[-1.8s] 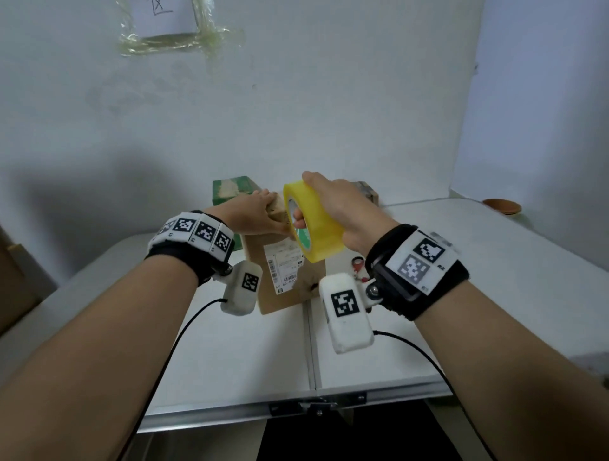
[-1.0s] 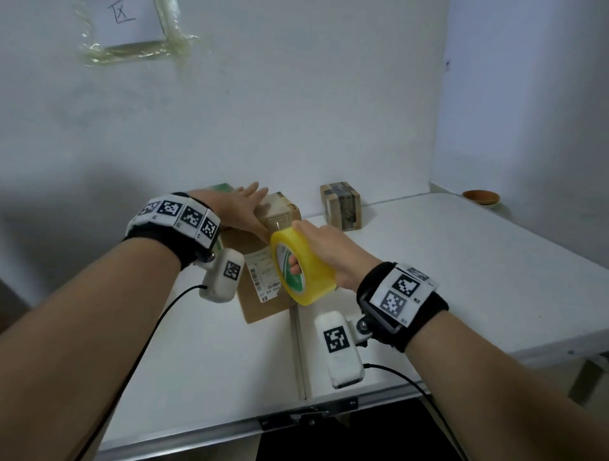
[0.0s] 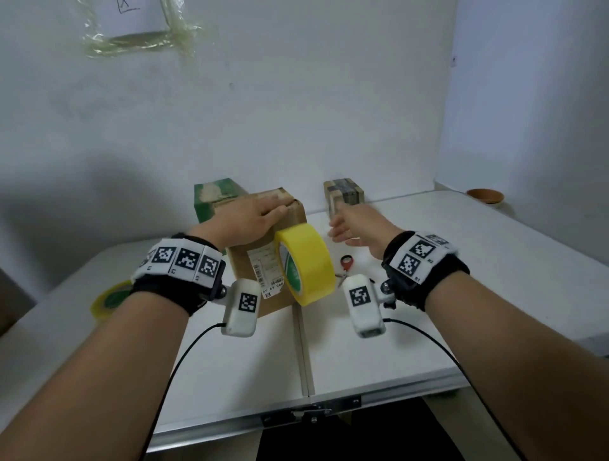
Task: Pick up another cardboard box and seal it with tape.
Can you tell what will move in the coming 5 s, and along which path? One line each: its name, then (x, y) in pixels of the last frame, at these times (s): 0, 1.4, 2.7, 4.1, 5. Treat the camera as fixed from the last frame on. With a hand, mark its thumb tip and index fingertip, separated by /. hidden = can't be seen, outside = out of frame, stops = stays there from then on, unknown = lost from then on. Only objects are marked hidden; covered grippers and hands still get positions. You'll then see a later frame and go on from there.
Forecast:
yellow tape roll: (304, 263) (304, 263) (280, 255) (278, 284) (275, 280)
red-handled scissors: (345, 266) (284, 170) (266, 191) (268, 178) (309, 231)
left hand: (286, 207)/(292, 199) (281, 210)/(288, 198) (262, 210)/(261, 227) (276, 252)/(275, 244) (273, 246)/(279, 238)
right hand: (335, 208)/(328, 229) (289, 185)/(292, 172) (270, 205)/(271, 189) (265, 192)/(269, 180) (306, 245)/(323, 239)

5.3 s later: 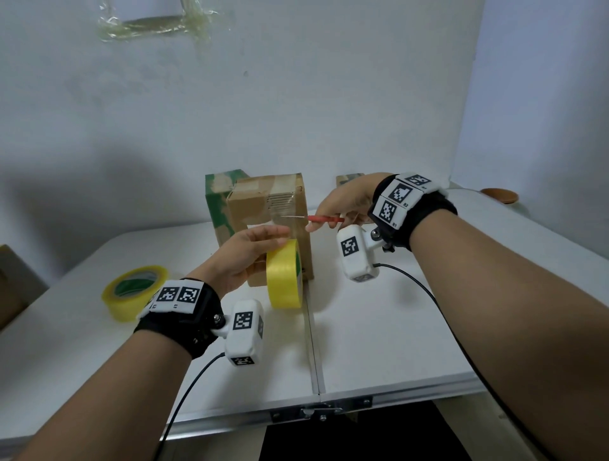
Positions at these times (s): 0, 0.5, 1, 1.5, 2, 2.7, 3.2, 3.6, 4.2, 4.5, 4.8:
brown cardboard box with white label: (270, 228) (270, 228) (270, 228) (270, 228) (270, 228) (270, 228) (270, 228) (270, 228) (270, 228) (270, 228) (277, 213)
yellow tape roll: (285, 274) (285, 272) (283, 271) (280, 273) (277, 272) (251, 279) (214, 282) (192, 279) (194, 293) (193, 287) (193, 287)
red-handled scissors: (317, 219) (315, 217) (312, 219) (338, 239) (327, 262) stops
left hand: (284, 241)/(291, 231) (285, 239)/(291, 230) (285, 239)/(292, 230) (283, 240)/(290, 231) (281, 241)/(287, 232) (267, 252)/(274, 246) (225, 241)/(237, 232) (215, 267)/(230, 242) (220, 272)/(227, 250) (248, 251)/(243, 248) (248, 224)/(249, 222)
right hand: (307, 233)/(322, 229) (311, 228)/(327, 226) (306, 230)/(315, 226) (342, 252)/(347, 248) (321, 195)/(319, 199) (272, 200)/(273, 188) (276, 209)/(278, 191) (275, 219)/(278, 191) (275, 219)/(278, 188) (326, 215)/(321, 217) (312, 209)/(304, 207)

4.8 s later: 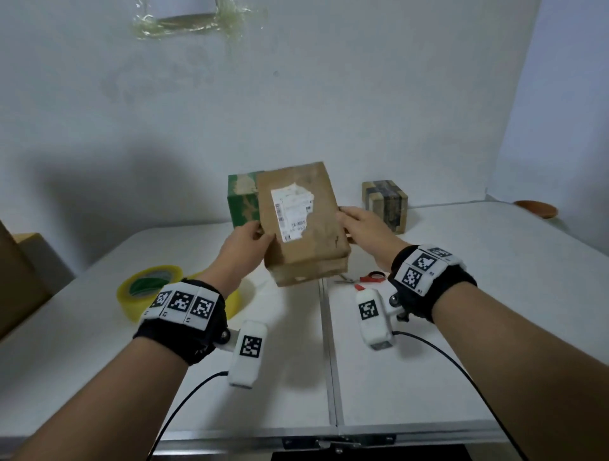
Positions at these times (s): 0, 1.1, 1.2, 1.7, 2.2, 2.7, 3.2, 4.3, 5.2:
brown cardboard box with white label: (303, 223) (300, 273) stops
yellow tape roll: (211, 299) (211, 299) (211, 299) (211, 299) (211, 299) (211, 299) (211, 299) (232, 186) (335, 194)
left hand: (269, 230)/(270, 228) (301, 250)/(309, 242) (301, 250)/(309, 242) (300, 249)/(309, 241) (300, 249)/(308, 242) (300, 249)/(308, 241) (262, 226)/(271, 220) (245, 220)/(237, 206) (297, 179)/(297, 168)
right hand: (337, 218)/(329, 215) (321, 252)/(324, 254) (322, 252)/(324, 253) (322, 253)/(324, 253) (315, 250)/(321, 244) (319, 249)/(320, 246) (336, 220)/(331, 228) (279, 155)/(264, 158) (337, 174)/(320, 171)

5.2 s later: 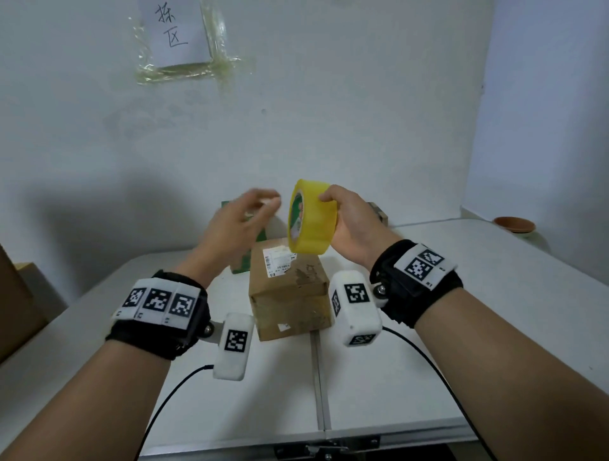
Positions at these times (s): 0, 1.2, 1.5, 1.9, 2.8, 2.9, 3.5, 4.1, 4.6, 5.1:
yellow tape roll: (312, 217) (278, 238) (279, 243) (283, 241) (287, 236) (292, 225) (311, 218) (316, 215) (346, 213) (335, 231)
left hand: (282, 205)/(281, 195) (255, 222)/(267, 195) (257, 227)/(269, 203) (256, 225)/(268, 199) (254, 227)/(272, 197) (253, 210)/(271, 190) (285, 206)/(280, 214) (290, 209)/(286, 209) (305, 205)/(305, 206) (309, 191)/(306, 193)
right hand: (316, 199)/(302, 197) (283, 214)/(272, 222) (282, 227)/(274, 229) (290, 238)/(288, 228) (281, 232)/(278, 229) (282, 228)/(285, 213) (285, 235)/(299, 212) (293, 233)/(309, 219) (312, 233)/(332, 200) (310, 233)/(328, 212)

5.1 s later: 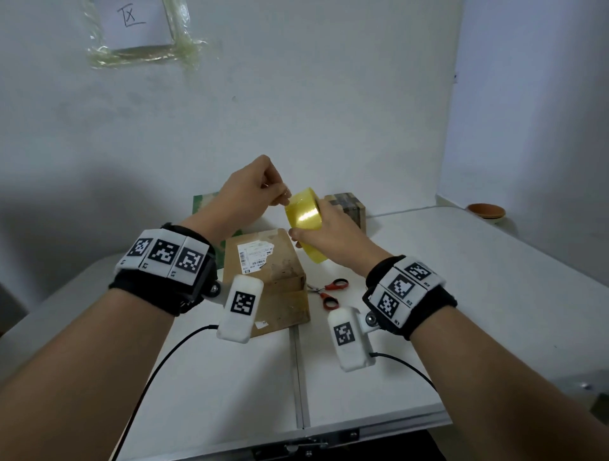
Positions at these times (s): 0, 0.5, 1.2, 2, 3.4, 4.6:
brown cardboard box with white label: (266, 280) (266, 280) (266, 280) (260, 290) (262, 297) (262, 297)
yellow tape roll: (308, 224) (335, 220) (323, 248) (338, 299) (346, 243) (341, 255)
left hand: (281, 183)/(278, 185) (309, 181)/(308, 181) (310, 176)/(300, 178) (263, 264)/(263, 259) (323, 205)/(323, 211) (313, 174)/(309, 172)
right hand: (283, 228)/(303, 204) (304, 215)/(324, 212) (315, 215)/(312, 220) (321, 255)/(318, 268) (309, 264)/(328, 234) (325, 235)/(322, 251)

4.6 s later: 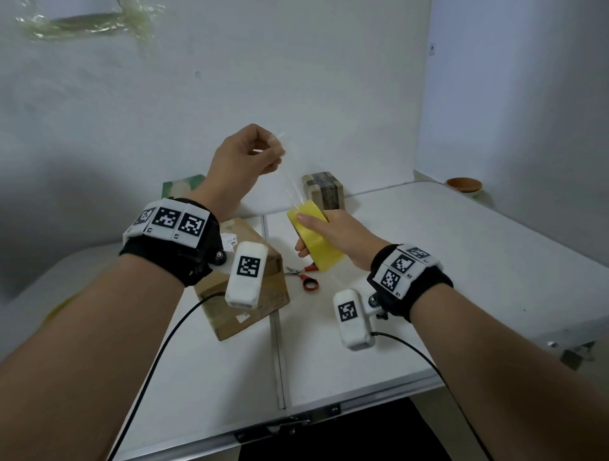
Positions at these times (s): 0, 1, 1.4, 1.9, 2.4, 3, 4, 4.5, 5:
yellow tape roll: (316, 235) (323, 281) (306, 311) (300, 314) (294, 311) (295, 314) (293, 311) stops
left hand: (282, 151)/(277, 150) (246, 181)/(249, 192) (241, 219)/(242, 227) (249, 225)/(248, 227) (243, 223)/(242, 225) (244, 233)/(229, 226) (245, 229)/(222, 235) (242, 229)/(219, 242) (219, 215)/(220, 216)
right hand: (298, 215)/(296, 232) (291, 235)/(314, 238) (273, 263)/(286, 259) (269, 267)/(261, 261) (266, 262)/(255, 257) stops

